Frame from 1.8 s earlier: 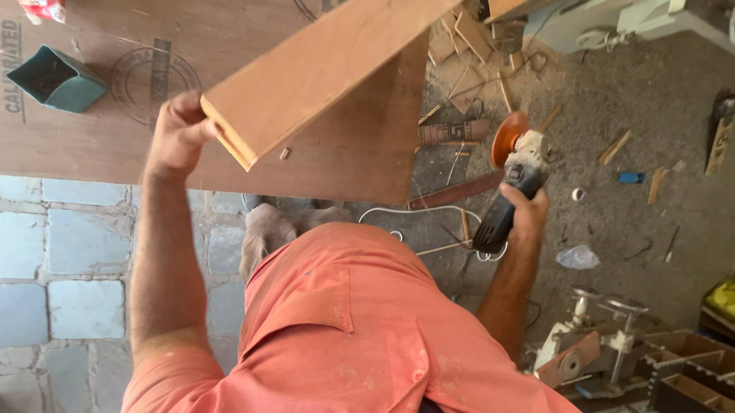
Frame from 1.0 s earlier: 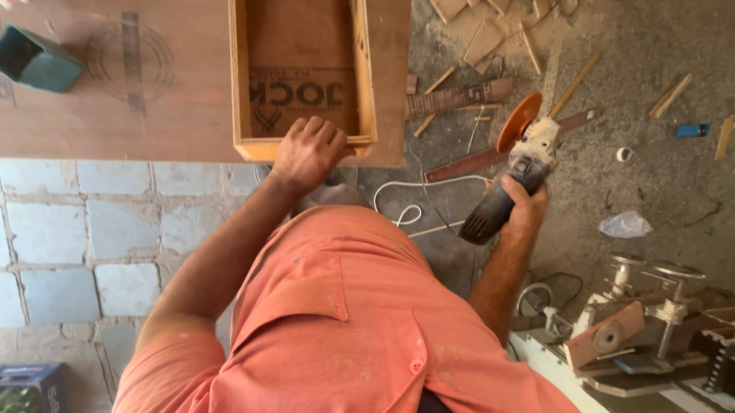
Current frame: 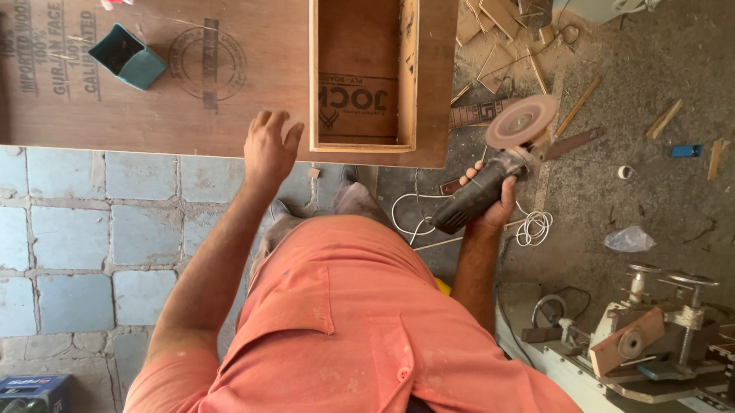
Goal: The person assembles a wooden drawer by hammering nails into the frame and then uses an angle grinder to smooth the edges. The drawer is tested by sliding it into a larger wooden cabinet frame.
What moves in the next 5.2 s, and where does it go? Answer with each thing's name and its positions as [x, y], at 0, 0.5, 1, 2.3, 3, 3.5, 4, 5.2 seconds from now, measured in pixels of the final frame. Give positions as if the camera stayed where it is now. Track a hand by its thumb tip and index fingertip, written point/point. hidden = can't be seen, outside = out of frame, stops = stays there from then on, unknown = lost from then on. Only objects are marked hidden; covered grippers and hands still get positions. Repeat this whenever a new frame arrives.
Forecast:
plywood drawer: [364, 69] [350, 54] [343, 38] [340, 62] [320, 71] [312, 72] [269, 31] outside
angle grinder with sanding disc: [497, 170] [497, 98] [437, 32] [436, 14] [433, 5] [429, 12] stops
left hand: [299, 126]/[287, 118] [279, 119]/[276, 113] [332, 118]/[334, 107] [280, 149]/[251, 135] [283, 130]/[259, 98] [263, 132]/[255, 91] [215, 93]/[200, 33] [220, 69]/[197, 9]
right hand: [516, 179]/[481, 165] [526, 95]/[489, 94] [468, 17]/[429, 32] [429, 41]/[428, 35] [417, 57]/[451, 47] [370, 187]/[369, 178] [322, 143]/[325, 125] [326, 136]/[329, 124]

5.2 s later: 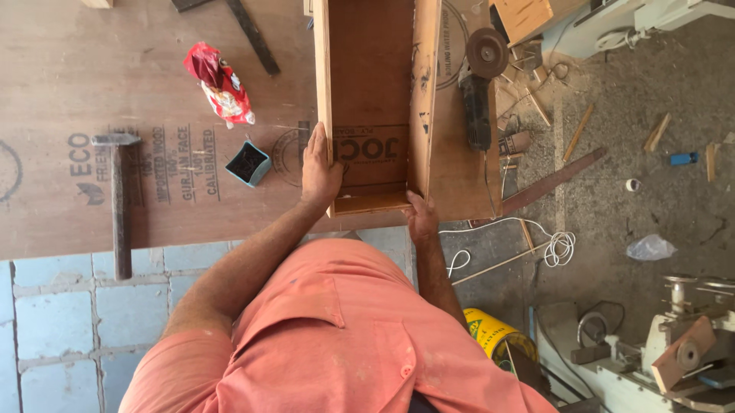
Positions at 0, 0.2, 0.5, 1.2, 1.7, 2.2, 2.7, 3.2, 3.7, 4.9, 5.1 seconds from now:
plywood drawer: [373, 98] [378, 95] [375, 99] [375, 82] [374, 22] outside outside outside stops
left hand: [335, 164]/[320, 123] [335, 163]/[319, 121] [330, 156]/[317, 114] [319, 92]/[311, 49] [269, 46]/[258, 19] [162, 230]/[151, 215] [199, 189]/[197, 173] [266, 50]/[260, 28] outside outside outside
right hand: [407, 202]/[408, 191] [414, 194]/[415, 186] [416, 191]/[416, 185] [428, 165]/[422, 157] [383, 81]/[369, 78] outside outside outside outside [431, 19]/[442, 24] [405, 11]/[401, 6]

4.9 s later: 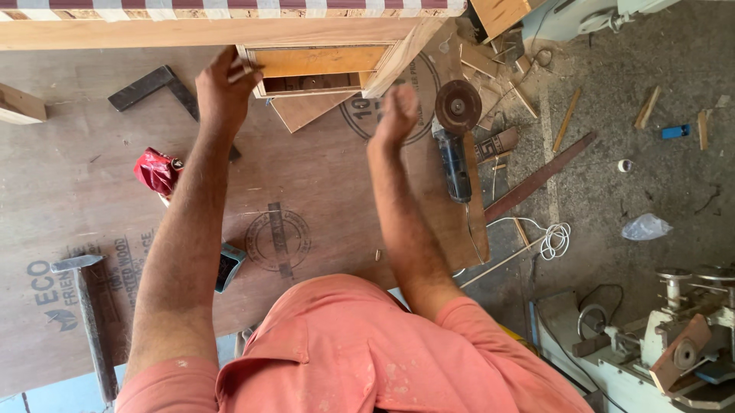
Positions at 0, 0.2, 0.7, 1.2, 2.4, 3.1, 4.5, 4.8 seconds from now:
plywood drawer: [318, 61] [318, 61] [322, 57] [331, 86] [321, 52] [319, 59] [329, 90] [319, 67]
left hand: [257, 74]/[248, 49] [250, 90]/[240, 64] [267, 88]/[245, 55] [269, 135]/[266, 133] [261, 50]/[247, 35] [285, 92]/[236, 57] [320, 157]/[337, 135] [305, 104]/[322, 79]
right hand: [393, 89]/[407, 86] [364, 83]/[361, 73] [373, 62]/[360, 52] [384, 128]/[371, 120] [378, 59]/[358, 52] [372, 72]/[349, 65] [389, 139]/[375, 129] [386, 131]/[378, 119]

